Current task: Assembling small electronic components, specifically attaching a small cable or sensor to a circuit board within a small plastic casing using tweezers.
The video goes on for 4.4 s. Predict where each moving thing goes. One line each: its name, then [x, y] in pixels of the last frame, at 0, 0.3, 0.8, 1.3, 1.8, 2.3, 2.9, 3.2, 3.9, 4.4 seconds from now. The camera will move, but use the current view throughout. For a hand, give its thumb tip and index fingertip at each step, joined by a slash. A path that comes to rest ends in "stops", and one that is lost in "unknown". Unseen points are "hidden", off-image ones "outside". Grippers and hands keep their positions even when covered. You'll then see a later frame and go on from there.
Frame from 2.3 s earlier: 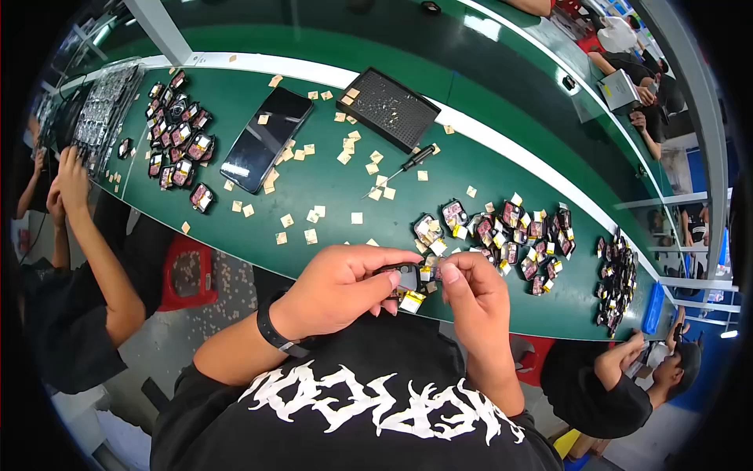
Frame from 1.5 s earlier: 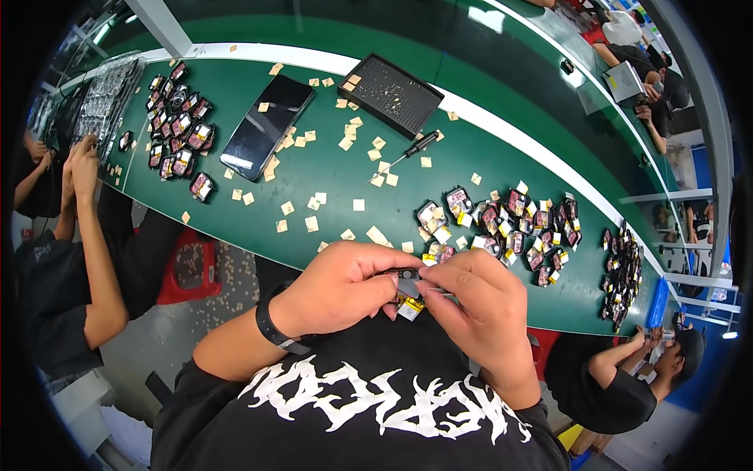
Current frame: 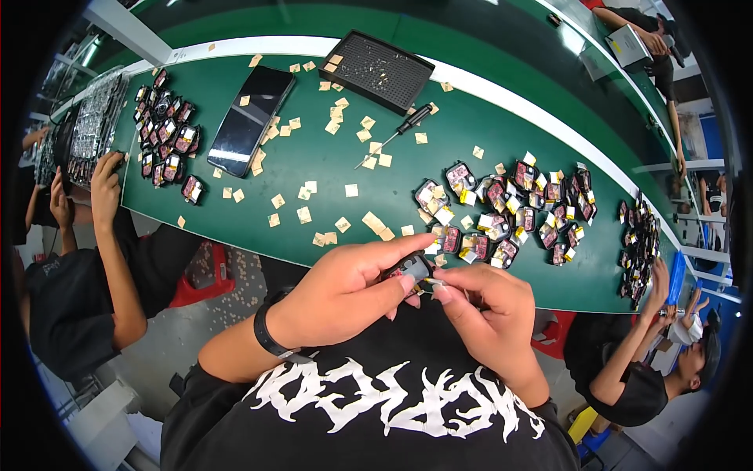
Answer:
black watch casing with red circuit board: [412, 271] [414, 273] [415, 275] [414, 276] [415, 270] [407, 274] [401, 278] [397, 282] [404, 310] [403, 313]
metal tweezers: [474, 299] [476, 297] [474, 298] [470, 305] hidden hidden hidden hidden [444, 298] [432, 308]
left hand: [405, 287]/[428, 239] [407, 282]/[433, 234] [400, 287]/[434, 237] [400, 285]/[433, 242] [404, 284]/[431, 241] [401, 286]/[425, 240] [400, 292]/[415, 263] [396, 293]/[409, 265] [403, 320]/[408, 293] [405, 323]/[420, 300]
right hand: [439, 292]/[441, 274] [434, 287]/[434, 274] [436, 291]/[438, 280] [430, 296]/[434, 285] [422, 281]/[426, 270] [417, 276]/[429, 262] [416, 281]/[422, 273] [410, 289]/[415, 279] [412, 308]/[413, 297] [439, 320]/[440, 302]

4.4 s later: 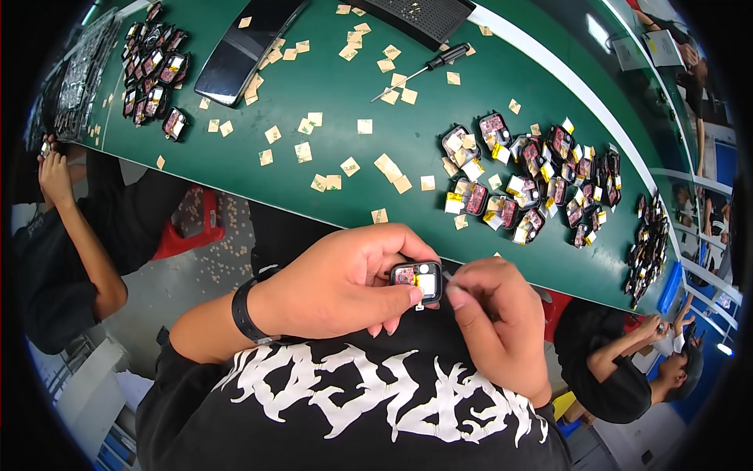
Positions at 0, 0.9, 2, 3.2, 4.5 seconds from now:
black watch casing with red circuit board: [416, 281] [415, 279] [412, 277] [392, 285] [398, 285]
metal tweezers: [451, 279] [433, 283] [438, 282] [408, 299] [423, 286]
left hand: [418, 295]/[437, 267] [413, 293]/[435, 267] [413, 278]/[435, 264] [366, 296]/[412, 247] [394, 292]/[424, 254]
right hand: [457, 294]/[461, 273] [443, 299]/[443, 281] [445, 296]/[448, 280] [429, 327]/[426, 307] [441, 306]/[445, 293]

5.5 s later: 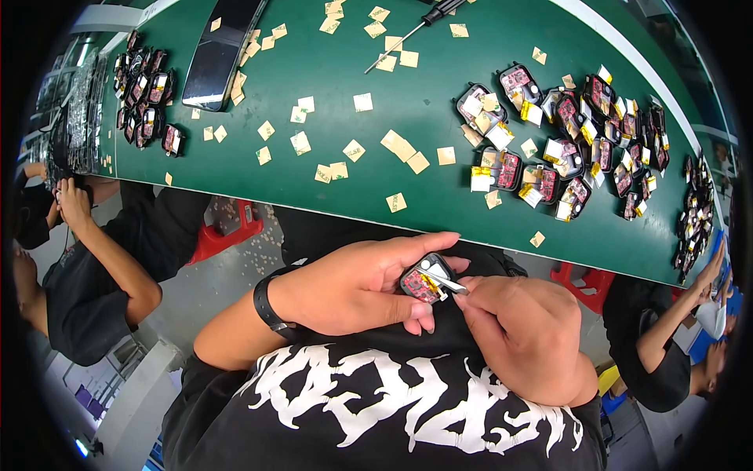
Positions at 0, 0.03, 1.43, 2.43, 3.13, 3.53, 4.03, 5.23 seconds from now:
metal tweezers: [453, 286] [453, 286] [465, 255] [431, 294] stops
left hand: [423, 310]/[453, 233] [423, 310]/[454, 233] [405, 279]/[453, 260] [396, 294]/[436, 199] [392, 298]/[430, 198] [393, 288]/[430, 203] [388, 290]/[431, 208] [384, 293]/[433, 211]
right hand: [476, 303]/[479, 295] [476, 304]/[479, 296] [435, 279]/[442, 261] [453, 312]/[458, 297] stops

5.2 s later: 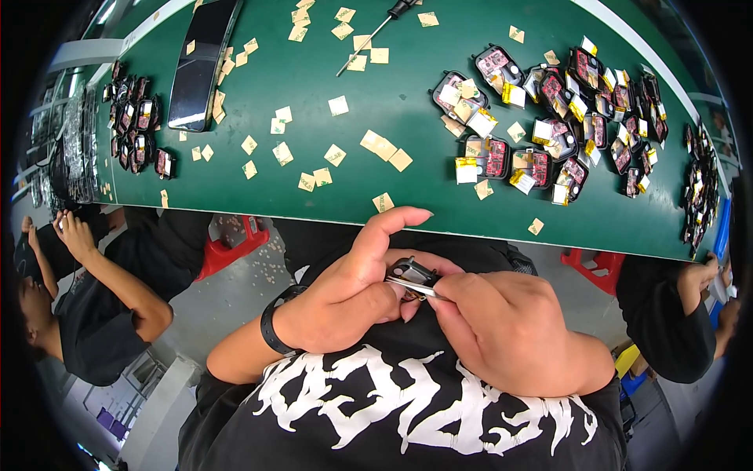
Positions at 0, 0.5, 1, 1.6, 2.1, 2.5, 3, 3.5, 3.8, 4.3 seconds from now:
left hand: [380, 294]/[422, 208] [397, 292]/[424, 217] [384, 296]/[421, 214] [395, 293]/[419, 219] [382, 294]/[417, 214] [382, 292]/[415, 213] [384, 296]/[408, 219] [381, 295]/[404, 214] [382, 295]/[406, 215] [390, 287]/[404, 212]
right hand: [448, 306]/[451, 290] [449, 307]/[456, 299] [448, 308]/[452, 293] [454, 308]/[463, 308] [455, 317]/[458, 309] [456, 314]/[458, 310] [450, 319]/[453, 309] [452, 314]/[458, 310] [450, 318]/[454, 312] [441, 311]/[446, 298]

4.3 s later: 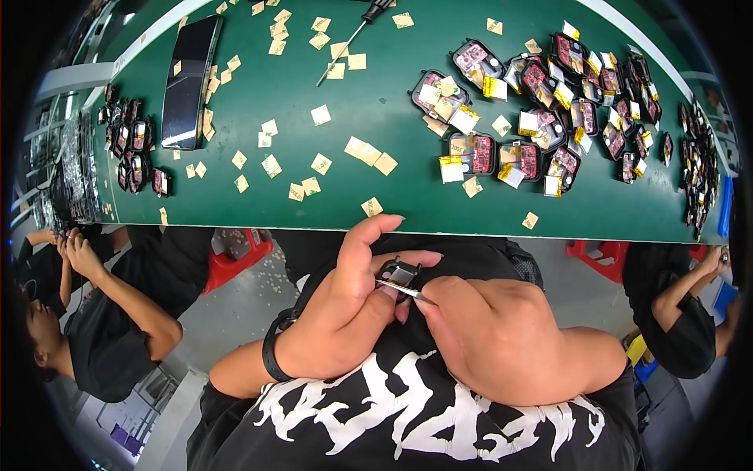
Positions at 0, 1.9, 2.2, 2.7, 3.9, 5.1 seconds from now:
black watch casing with red circuit board: [400, 277] [406, 271] [402, 284] [399, 281] [401, 290] [400, 295]
metal tweezers: [412, 292] [450, 241] [442, 245] [442, 244] [434, 255] [436, 262]
left hand: [385, 291]/[394, 216] [398, 284]/[406, 248] [395, 288]/[399, 267] [389, 289]/[404, 254] [395, 297]/[407, 271] [402, 309]/[393, 281]
right hand: [437, 312]/[440, 299] [426, 279]/[435, 257] [421, 276]/[427, 270] [416, 273]/[421, 263] [420, 287]/[429, 279] [407, 299]/[422, 281]

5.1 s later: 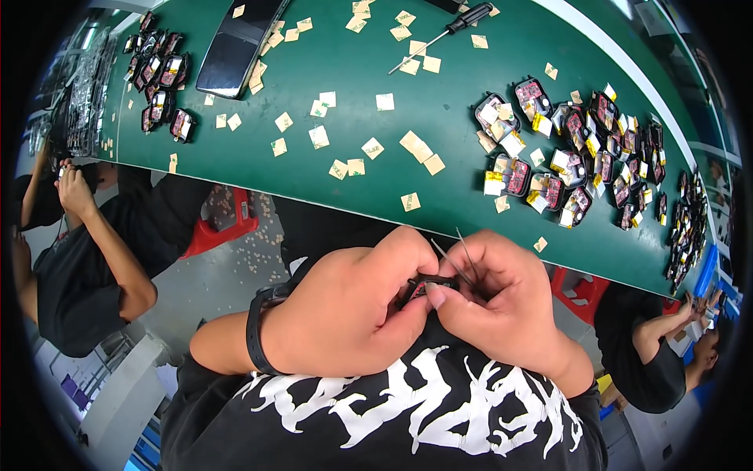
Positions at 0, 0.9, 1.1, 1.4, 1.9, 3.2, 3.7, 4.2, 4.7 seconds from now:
black watch casing with red circuit board: [426, 290] [442, 304] [462, 310] [508, 323] [523, 334] [529, 330] [520, 326] [516, 314] [523, 307]
metal tweezers: [464, 264] [498, 295] [517, 286] [564, 288] [573, 309] [539, 364] [531, 360] [550, 331] [538, 321]
left hand: [426, 303]/[426, 274] [437, 313]/[449, 286] [458, 321]/[468, 289] [490, 332]/[507, 295] [499, 341]/[521, 308] [521, 335]/[534, 301] [497, 348]/[527, 302] [502, 326]/[517, 286] [508, 322]/[519, 278]
right hand: [431, 295]/[447, 280] [450, 312]/[467, 296] [470, 312]/[480, 301] [525, 312]/[524, 304] [539, 324]/[539, 317] [549, 333]/[554, 323] [541, 331]/[546, 320] [552, 331]/[569, 313] [553, 334]/[564, 314]

